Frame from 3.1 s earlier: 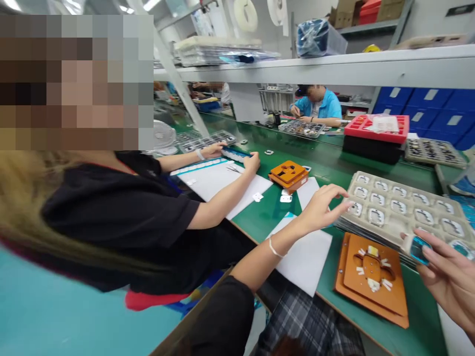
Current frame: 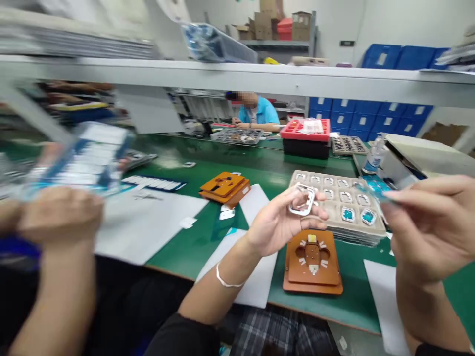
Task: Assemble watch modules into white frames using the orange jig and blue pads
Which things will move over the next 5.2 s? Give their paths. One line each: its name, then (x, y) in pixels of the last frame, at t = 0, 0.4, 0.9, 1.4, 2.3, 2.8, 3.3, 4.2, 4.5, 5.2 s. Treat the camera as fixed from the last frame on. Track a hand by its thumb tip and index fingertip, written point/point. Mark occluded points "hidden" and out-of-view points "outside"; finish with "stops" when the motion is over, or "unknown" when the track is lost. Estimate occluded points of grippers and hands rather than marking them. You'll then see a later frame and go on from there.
white watch frame: (301, 200) (219, 298) hidden hidden hidden outside (215, 341) (301, 240) (314, 253) (325, 245)
blue adhesive pad: (380, 192) (237, 309) hidden hidden hidden hidden hidden hidden hidden hidden
blue adhesive pad: hidden (268, 233) (268, 233) (275, 231) (276, 232) hidden hidden (315, 253) (313, 252) (315, 261)
left hand: (299, 190)/(294, 214) (234, 314)/(209, 318) outside/(191, 354) (119, 237)/(117, 222) (81, 202)/(66, 181) (64, 269)/(36, 246) outside/(196, 336) (306, 258)/(306, 223) (318, 275)/(316, 231) (311, 288)/(318, 259)
right hand: (333, 237)/(326, 216) (251, 335)/(246, 327) (282, 221)/(278, 222) (288, 231)/(281, 227) (283, 227)/(279, 235) unknown

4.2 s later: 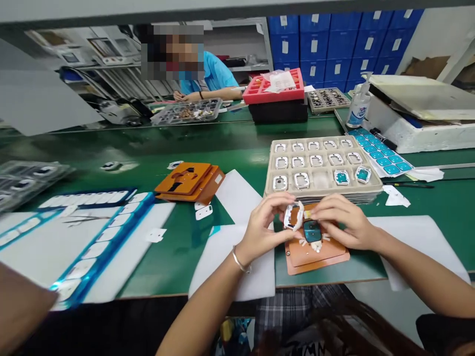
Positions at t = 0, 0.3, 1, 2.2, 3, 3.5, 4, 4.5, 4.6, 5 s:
white watch frame: (294, 216) (309, 224) (321, 212) (322, 227) (353, 212) (335, 174) (325, 178) stops
blue adhesive pad: (312, 230) (309, 228) (314, 234) (323, 227) (355, 212) (336, 191) (325, 179) stops
white backing strip: (237, 196) (237, 196) (237, 196) (237, 196) (244, 188) outside outside hidden hidden hidden
left hand: (303, 240)/(295, 203) (320, 254)/(308, 209) (315, 268)/(316, 235) (301, 249)/(303, 204) (233, 179)/(233, 183) outside (228, 352)/(224, 350) (219, 231)/(220, 219) (218, 231)/(220, 220) (210, 235)/(213, 223)
right hand: (323, 226)/(309, 225) (317, 233)/(311, 220) (329, 223)/(324, 212) (327, 248)/(321, 210) (363, 229)/(334, 198) (327, 183)/(319, 162) (328, 178)/(319, 175) (397, 169)/(390, 161) (396, 169)/(390, 162) (385, 174)/(379, 167)

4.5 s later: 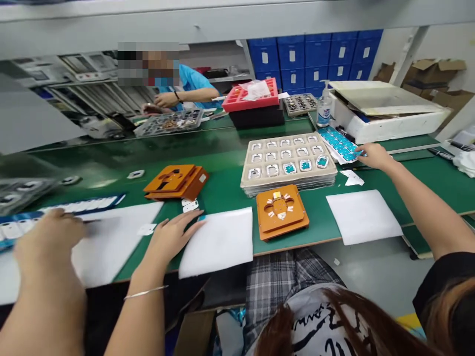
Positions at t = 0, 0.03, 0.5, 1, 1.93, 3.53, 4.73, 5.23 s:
sheet of blue pads: (339, 143) (339, 143) (337, 144) (347, 140) (221, 201) (236, 176) stops
sheet of blue pads: hidden hidden hidden (342, 147) (342, 147) (225, 201) (217, 206) (212, 207)
left hand: (201, 222)/(203, 214) (200, 222)/(203, 215) (194, 226)/(197, 219) (196, 223)/(198, 218) (218, 205)/(205, 195) (191, 228)/(196, 224) (231, 206)/(247, 197) (232, 203)/(244, 190)
right hand: (355, 158)/(351, 153) (355, 159)/(351, 153) (346, 163)/(342, 158) (356, 139)/(353, 137) (354, 161)/(345, 156) (206, 247)/(207, 258) (328, 173)/(328, 181) (325, 177)/(325, 184)

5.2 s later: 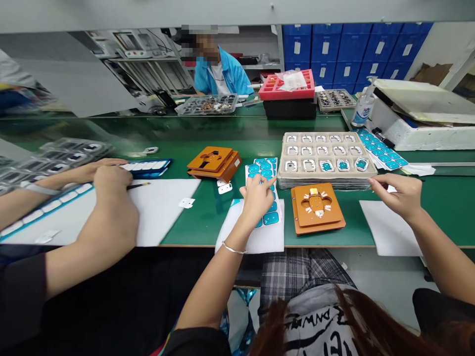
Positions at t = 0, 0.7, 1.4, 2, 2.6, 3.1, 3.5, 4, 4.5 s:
left hand: (267, 189)/(278, 179) (259, 177)/(267, 172) (254, 177)/(254, 172) (256, 177)/(255, 174) (258, 183)/(260, 178) (263, 225)/(256, 211) (254, 230)/(248, 219) (253, 227)/(245, 221) (294, 205)/(302, 209)
right hand: (372, 180)/(370, 186) outside outside outside outside unknown

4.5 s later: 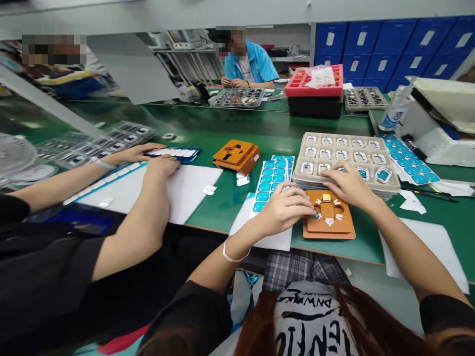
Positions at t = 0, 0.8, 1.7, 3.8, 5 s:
white watch frame: (324, 170) (332, 186) (334, 204) (367, 168) (322, 168)
blue adhesive pad: (317, 210) (328, 213) (324, 210) (368, 166) (322, 168)
left hand: (304, 211)/(312, 216) (312, 215)/(327, 219) (321, 223)/(323, 209) (280, 206)/(275, 197) (282, 206)/(279, 197)
right hand: (326, 181)/(321, 174) (336, 187)/(327, 181) (338, 217)/(335, 208) (377, 165)/(368, 171) (348, 159)/(348, 158)

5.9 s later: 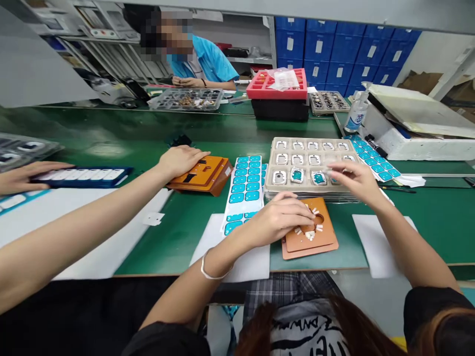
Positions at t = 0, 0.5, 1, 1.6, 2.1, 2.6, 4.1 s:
white watch frame: (333, 172) (318, 208) (320, 210) (306, 220) (309, 219) (334, 192) (332, 162)
white watch frame: (348, 158) (348, 158) (348, 158) (348, 158) (348, 158) (348, 158) (318, 207)
sheet of blue pads: (244, 192) (244, 192) (244, 192) (244, 192) (244, 192) (246, 196) (256, 182)
blue adhesive pad: hidden (309, 219) (307, 222) (306, 221) (320, 206) (334, 192) (332, 162)
left hand: (300, 221)/(315, 233) (294, 230)/(312, 230) (304, 251)/(308, 230) (306, 236)/(303, 209) (308, 245)/(313, 205) (258, 228)/(252, 214) (277, 209)/(280, 215)
right hand: (329, 173)/(324, 169) (321, 218)/(322, 220) (326, 222)/(323, 214) (311, 232)/(309, 219) (313, 234)/(309, 213) (342, 188)/(322, 191) (322, 211)/(317, 213)

